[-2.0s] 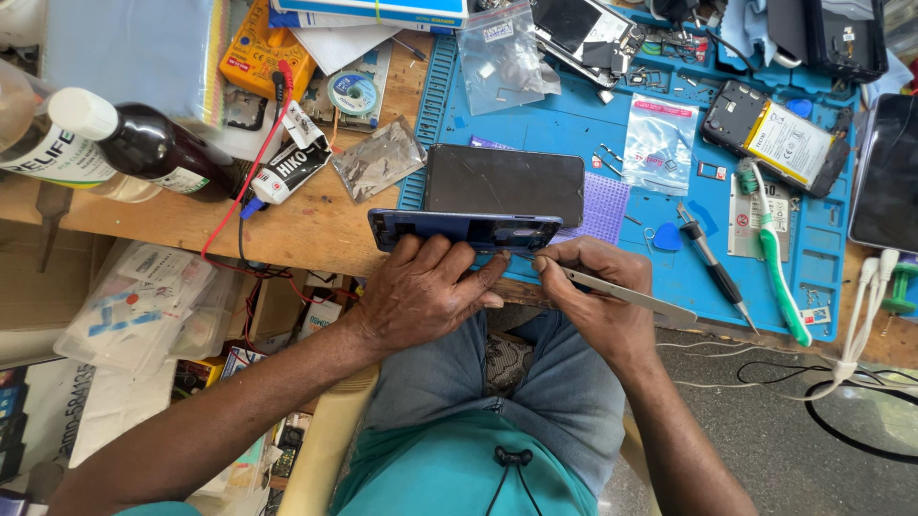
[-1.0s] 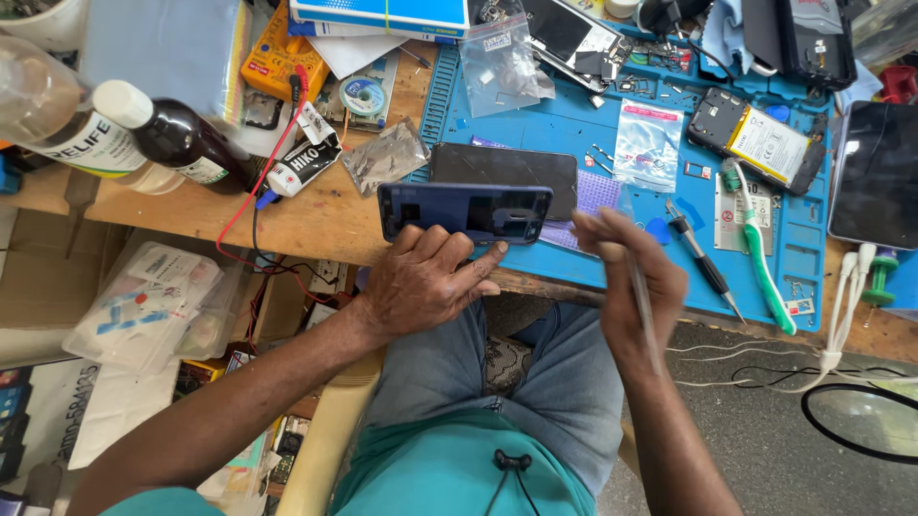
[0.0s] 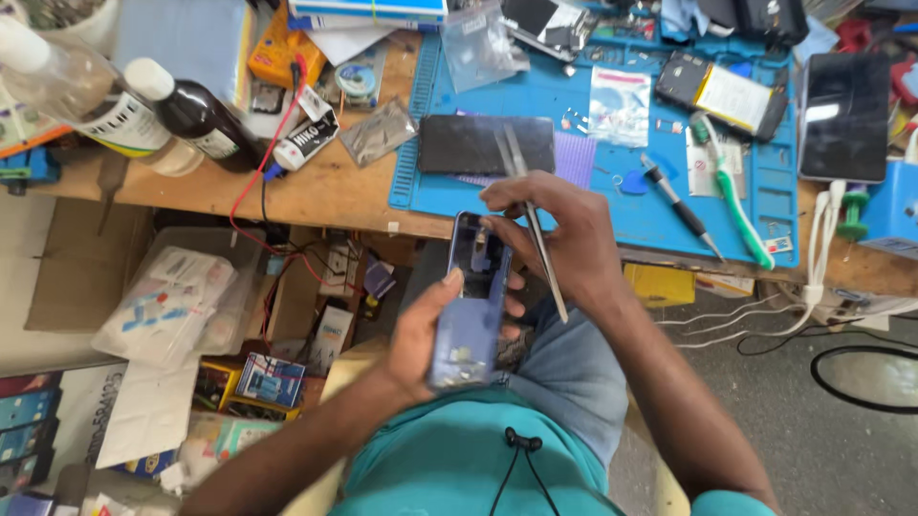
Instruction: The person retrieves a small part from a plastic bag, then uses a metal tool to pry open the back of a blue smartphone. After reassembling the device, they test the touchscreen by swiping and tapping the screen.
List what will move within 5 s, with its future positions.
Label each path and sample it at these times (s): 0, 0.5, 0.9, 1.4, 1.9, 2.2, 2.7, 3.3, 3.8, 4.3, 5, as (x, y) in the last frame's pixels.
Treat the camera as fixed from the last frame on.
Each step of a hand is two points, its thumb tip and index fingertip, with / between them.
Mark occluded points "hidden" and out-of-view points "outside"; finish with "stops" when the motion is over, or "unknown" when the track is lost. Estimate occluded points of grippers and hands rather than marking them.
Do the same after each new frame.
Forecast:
blue phone back cover: (470, 301) (470, 315) (468, 316) (413, 298) (394, 294) (380, 291) (392, 284) (396, 292) (412, 295) (434, 309) (448, 280)
black-screen smartphone: (486, 145) (486, 145) (486, 145) (486, 145) (478, 145) (500, 163) (532, 173) (528, 170) (542, 282) (459, 300) (451, 326)
metal tweezers: (535, 229) (543, 314) (537, 313) hidden hidden hidden hidden (638, 130) stops
left hand: (452, 271)/(510, 282) (453, 309)/(478, 274) (450, 306)/(478, 273) (355, 278)/(413, 242) (333, 270)/(394, 237) (320, 266)/(382, 232) (378, 268)/(394, 243) (381, 275)/(391, 262) (347, 274)/(408, 237) (409, 297)/(431, 255) (431, 313)/(453, 292)
right hand: (493, 223)/(499, 203) (504, 299)/(524, 284) (496, 302)/(514, 285) (624, 141)/(667, 166) (512, 184)/(496, 93) (533, 165)/(520, 137) (567, 154)/(525, 160) (541, 163)/(542, 98) (549, 294)/(546, 260) (467, 310)/(472, 258) (477, 302)/(481, 259)

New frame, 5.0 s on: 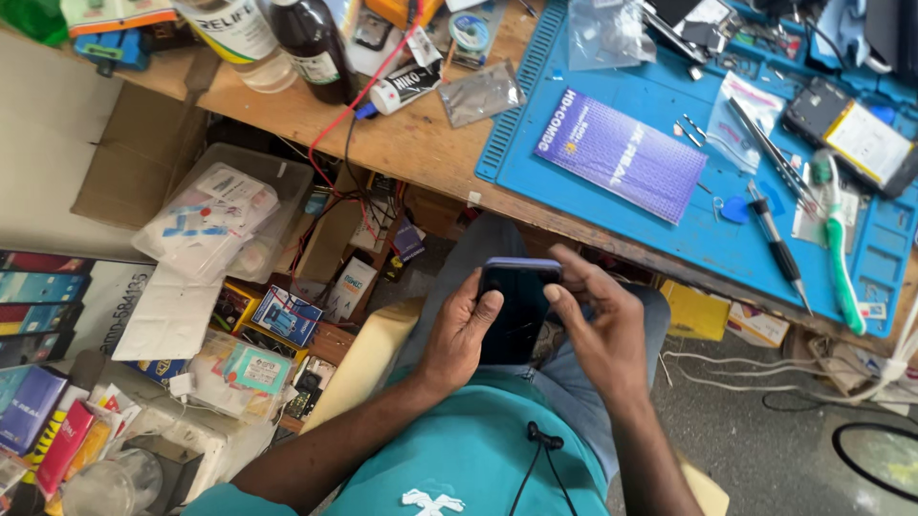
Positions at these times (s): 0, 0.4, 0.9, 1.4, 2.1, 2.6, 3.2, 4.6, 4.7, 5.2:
blue phone back cover: (519, 265) (515, 283) (506, 273) (513, 289) (520, 300) (508, 314) (497, 307) (524, 326) (522, 318) (534, 279)
black-screen smartphone: (514, 312) (508, 316) (505, 310) (502, 296) (519, 308) (516, 318) (505, 317) (522, 337) (522, 331) (527, 298)
left hand: (497, 294)/(518, 278) (499, 287)/(509, 276) (478, 275)/(480, 258) (457, 255)/(468, 236) (480, 282)/(479, 266) (507, 316)/(501, 306) (498, 315)/(495, 301) (499, 319)/(513, 312) (502, 317)/(511, 295) (482, 300)/(477, 274)
right hand: (544, 294)/(557, 252) (534, 302)/(535, 283) (507, 318)/(515, 299) (523, 360)/(522, 322) (542, 341)/(546, 317) (530, 334)/(539, 315) (522, 339)/(526, 316) (522, 344)/(539, 318) (527, 338)/(544, 310) (564, 327)/(561, 316)

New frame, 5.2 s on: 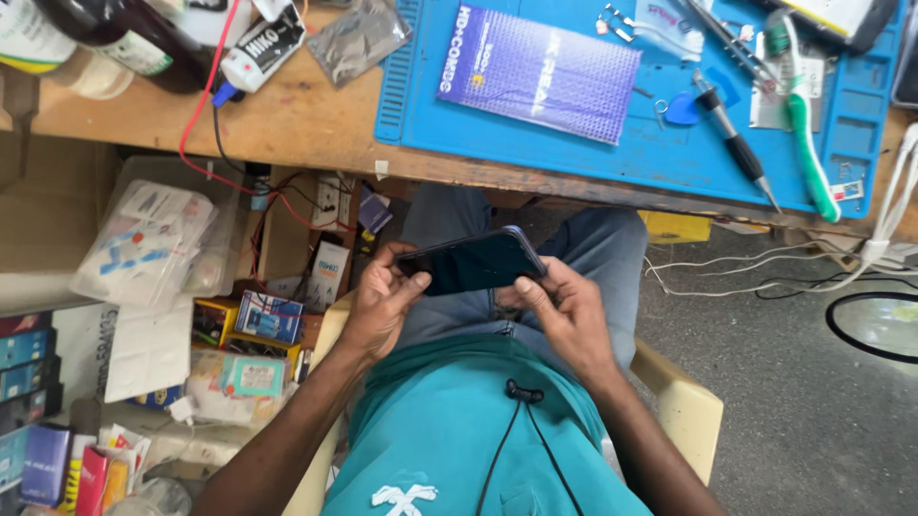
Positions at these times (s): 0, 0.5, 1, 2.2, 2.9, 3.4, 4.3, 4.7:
blue phone back cover: (480, 238) (452, 246) (446, 266) (568, 37) hidden hidden hidden hidden
black-screen smartphone: (472, 262) (450, 285) (446, 274) (562, 62) (487, 95) (488, 117) (478, 44) (473, 49)
left hand: (432, 271)/(423, 245) (429, 239)/(429, 232) (441, 269)/(431, 255) (520, 48)/(528, 25) (470, 89)/(463, 25) (478, 105)/(457, 27) outside outside/(515, 8)
right hand: (518, 284)/(516, 272) (466, 296)/(476, 257) (475, 294)/(476, 258) (586, 77)/(601, 36) (525, 159)/(578, 88) (517, 157)/(542, 92) (689, 89)/(739, 46) (640, 36)/(641, 21)

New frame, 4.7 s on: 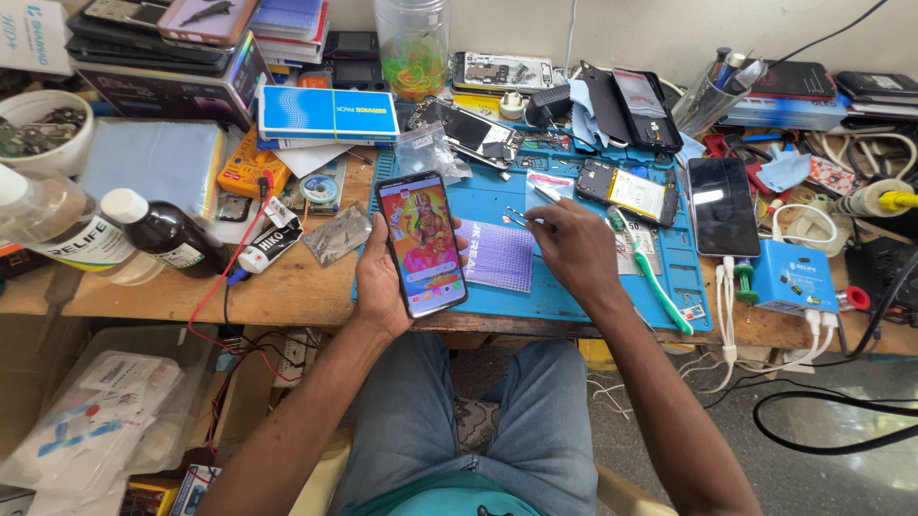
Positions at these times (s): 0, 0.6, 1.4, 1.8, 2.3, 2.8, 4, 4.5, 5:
black-screen smartphone: (422, 244) (420, 243) (421, 238) (439, 237) (417, 247) (417, 247) (461, 233) (488, 259) (489, 261)
tiny phone side button: hidden hidden (529, 206) (524, 215) (519, 236) (527, 249) (555, 258) (581, 233) (519, 239)
left hand: (371, 212)/(447, 217) (371, 213)/(443, 218) (372, 197)/(445, 213) (454, 203)/(457, 200) (512, 238)/(509, 234) (519, 242)/(528, 243) (475, 252)/(455, 197) (475, 257)/(478, 240) (480, 264)/(476, 244)
right hand: (529, 226)/(528, 217) (512, 226)/(510, 215) (532, 206)/(527, 192) (520, 222)/(521, 206) (526, 245)/(526, 239) (530, 256)/(532, 255) (570, 248)/(566, 249) (584, 244)/(583, 232) (533, 242)/(524, 233)

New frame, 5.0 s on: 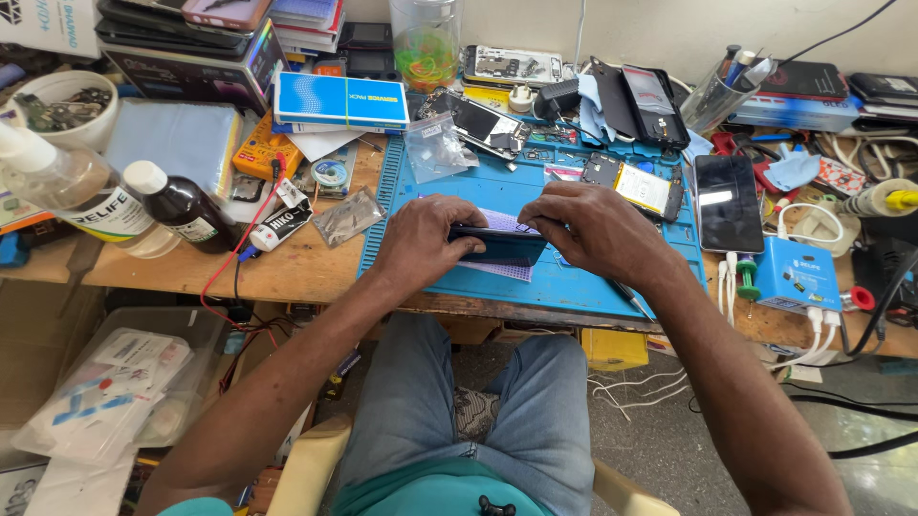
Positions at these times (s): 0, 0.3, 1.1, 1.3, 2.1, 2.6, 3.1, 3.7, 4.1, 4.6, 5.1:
black-screen smartphone: (491, 245) (492, 245) (492, 243) (489, 243) (488, 236) (447, 319) (394, 285) (393, 228) (422, 228) stops
left hand: (482, 249)/(480, 229) (482, 247)/(480, 226) (483, 246)/(480, 226) (485, 246)/(479, 226) (471, 239)/(465, 227) (384, 298)/(450, 287) (332, 257)/(411, 232) (336, 194)/(408, 177) (373, 190)/(438, 186) (366, 195)/(431, 189) (366, 195)/(432, 189)
right hand: (535, 227)/(526, 218) (532, 230)/(525, 224) (528, 232)/(523, 214) (527, 232)/(521, 219) (537, 251)/(551, 203) (467, 371)/(479, 321) (573, 302)/(578, 279) (556, 252)/(555, 245) (579, 227)/(583, 225) (602, 205)/(583, 185) (556, 212)/(564, 197)

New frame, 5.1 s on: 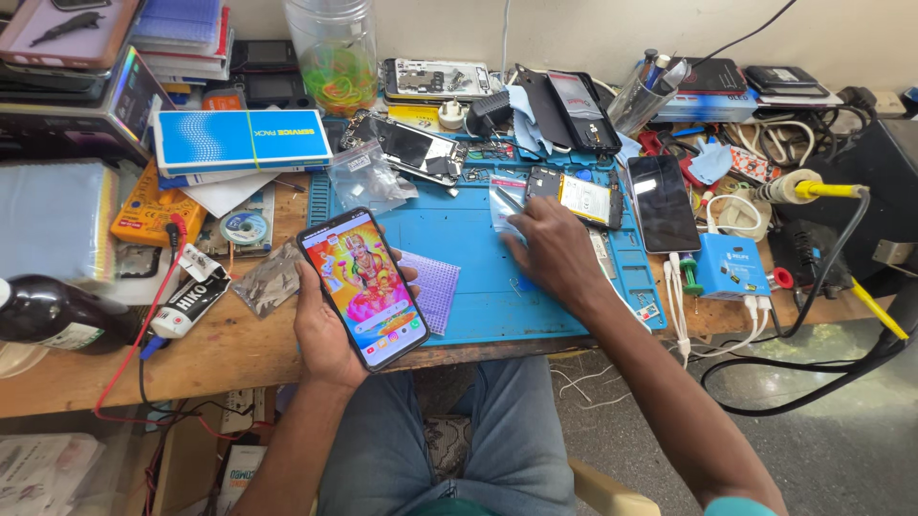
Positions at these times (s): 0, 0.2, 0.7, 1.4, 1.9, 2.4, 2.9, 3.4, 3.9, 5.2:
black-screen smartphone: (363, 290) (363, 290) (366, 290) (361, 287) (362, 287) (362, 291) (366, 290) (368, 294) (376, 297) (375, 230)
small zip bag with red stripe: (508, 204) (527, 194) (551, 185) (443, 243) stops
left hand: (295, 259)/(372, 238) (296, 261)/(371, 238) (297, 259)/(372, 237) (294, 261)/(370, 234) (295, 259)/(371, 235) (296, 259)/(373, 236) (300, 262)/(379, 238) (294, 264)/(392, 252) (303, 267)/(393, 254) (309, 190)/(387, 181)
right hand: (506, 239)/(513, 221) (541, 195)/(542, 190) (587, 179)/(582, 184) (554, 291)/(566, 275) (540, 271)/(537, 261) (571, 259)/(568, 245) (572, 230)/(578, 221) (520, 284)/(516, 254) (441, 292)/(442, 246) (419, 310)/(396, 273)

